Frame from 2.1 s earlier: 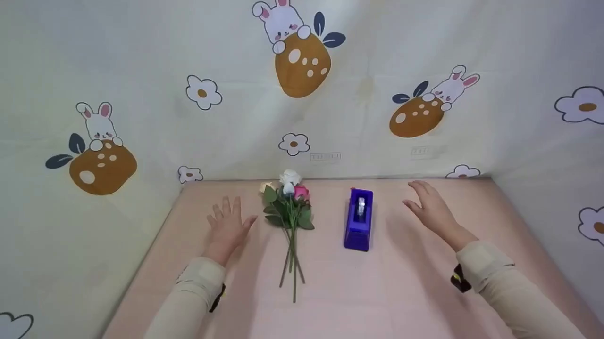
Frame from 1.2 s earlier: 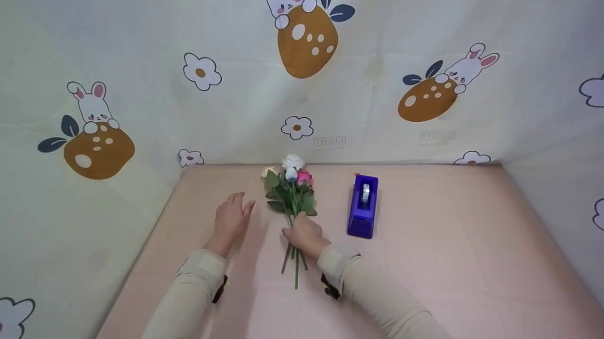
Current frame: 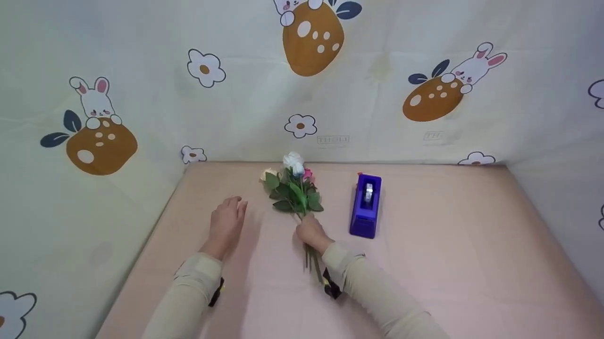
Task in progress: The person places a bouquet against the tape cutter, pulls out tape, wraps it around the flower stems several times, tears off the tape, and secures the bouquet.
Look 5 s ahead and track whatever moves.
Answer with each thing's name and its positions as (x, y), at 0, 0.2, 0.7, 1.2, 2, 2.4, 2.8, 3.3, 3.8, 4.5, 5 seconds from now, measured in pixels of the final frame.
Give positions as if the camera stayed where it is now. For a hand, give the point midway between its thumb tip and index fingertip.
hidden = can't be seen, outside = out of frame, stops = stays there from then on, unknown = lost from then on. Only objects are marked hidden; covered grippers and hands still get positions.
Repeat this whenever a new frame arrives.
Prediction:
bouquet of artificial flowers: (294, 193) (298, 193) (302, 187) (306, 221) (317, 249) (315, 249) (316, 249) (317, 248) (333, 242) stops
left hand: (240, 204) (236, 203) (222, 205) (215, 206) (224, 206) (226, 205) (231, 202) (254, 195) (307, 195) (355, 217) (356, 219)
right hand: (304, 223) (305, 221) (315, 213) (340, 239) (357, 259) (355, 255) (353, 254) (364, 253) (380, 244) (372, 220) (370, 220)

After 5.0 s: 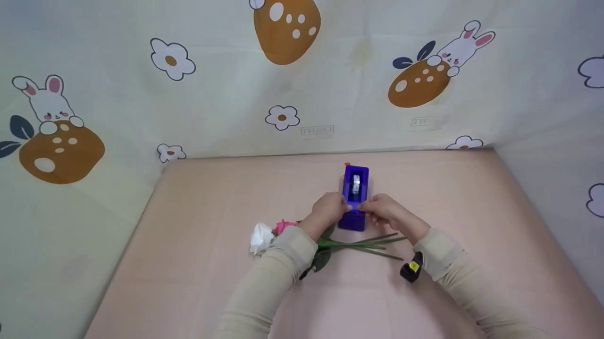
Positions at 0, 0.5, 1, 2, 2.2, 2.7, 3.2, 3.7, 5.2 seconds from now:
right hand: (359, 213) (359, 208) (356, 217) (355, 262) (355, 260) (360, 261) (359, 258) (362, 254) (366, 252)

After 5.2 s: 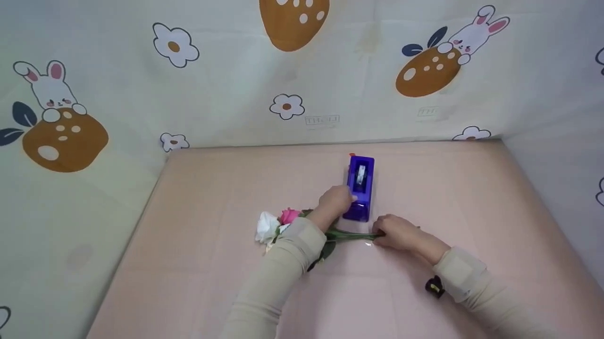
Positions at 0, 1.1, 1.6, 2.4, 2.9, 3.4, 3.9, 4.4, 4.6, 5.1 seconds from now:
bouquet of artificial flowers: (326, 236) (309, 231) (308, 231) (306, 229) (308, 228) (301, 217) (297, 181) (298, 183) (300, 179) (303, 183)
left hand: (349, 201) (348, 233) (347, 233) (343, 232) (301, 195) (204, 217) (286, 200) (335, 203) stops
right hand: (371, 242) (373, 241) (366, 243) (363, 244) (364, 240) (361, 237) (349, 230) (345, 234) stops

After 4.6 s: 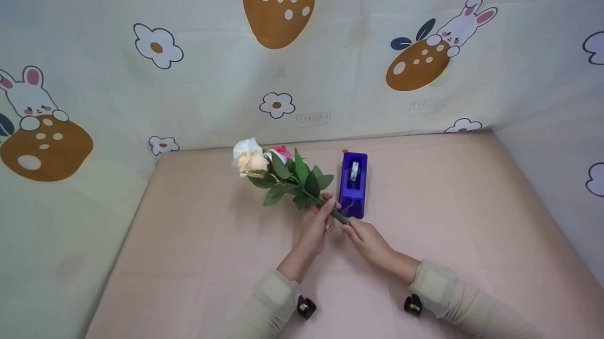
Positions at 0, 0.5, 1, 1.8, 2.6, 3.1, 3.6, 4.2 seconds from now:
bouquet of artificial flowers: (293, 179) (296, 183) (300, 182) (297, 189) (292, 194) (292, 192) (290, 191) (284, 195)
right hand: (338, 232) (342, 233) (342, 231) (341, 232) (346, 236) (354, 233) (348, 230) (347, 228)

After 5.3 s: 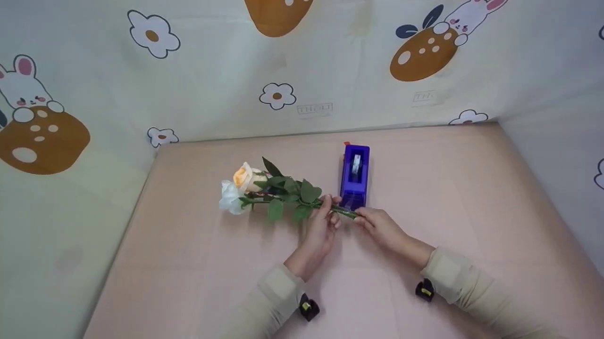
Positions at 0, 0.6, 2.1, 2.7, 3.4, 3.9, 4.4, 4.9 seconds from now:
bouquet of artificial flowers: (284, 194) (284, 191) (293, 188) (289, 201) (291, 200) (288, 208) (289, 194) (293, 209)
left hand: (327, 199) (327, 202) (342, 203) (339, 203) (340, 202) (337, 206) (336, 200) (338, 207)

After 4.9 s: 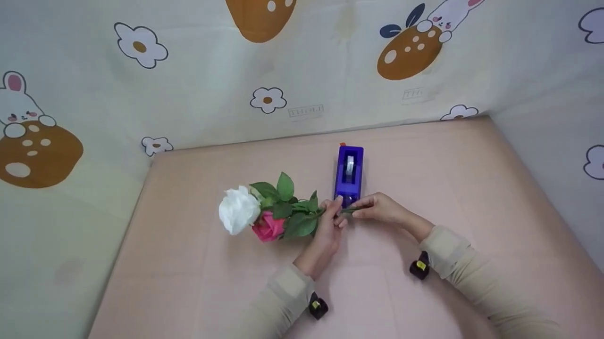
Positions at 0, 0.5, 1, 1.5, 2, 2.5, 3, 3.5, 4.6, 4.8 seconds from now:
bouquet of artificial flowers: (288, 212) (285, 215) (280, 225) (276, 218) (271, 212) stops
left hand: (331, 208) (332, 211) (326, 211) (326, 206) (325, 204) (328, 207) (330, 210) (350, 196) (339, 190) (339, 190)

